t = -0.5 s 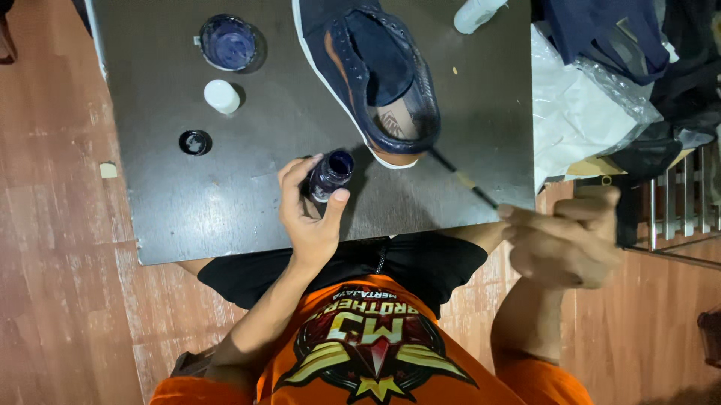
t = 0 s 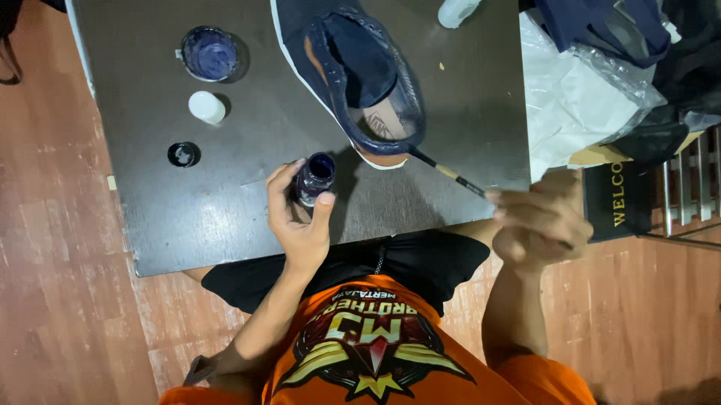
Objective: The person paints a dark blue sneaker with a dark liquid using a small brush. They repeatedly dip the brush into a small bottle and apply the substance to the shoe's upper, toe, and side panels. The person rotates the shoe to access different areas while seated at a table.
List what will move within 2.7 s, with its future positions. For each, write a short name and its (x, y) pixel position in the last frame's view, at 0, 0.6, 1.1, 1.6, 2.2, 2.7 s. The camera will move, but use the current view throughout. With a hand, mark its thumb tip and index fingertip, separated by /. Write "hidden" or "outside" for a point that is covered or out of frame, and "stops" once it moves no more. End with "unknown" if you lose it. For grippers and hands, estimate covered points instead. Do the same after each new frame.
small dark blue paint bottle: (313, 180) (320, 174) (313, 174) (305, 186) stops
thin black paintbrush: (482, 194) (507, 173) (446, 205) (413, 198) (386, 187) (383, 175)
left hand: (326, 194)/(302, 168) (334, 184)/(303, 159) (329, 186)/(297, 161) (321, 196)/(292, 170) stops
right hand: (516, 203)/(502, 215) (532, 178)/(530, 191) (472, 222)/(457, 231) (428, 212)/(424, 228) (398, 198)/(397, 219) (393, 203)/(395, 207)

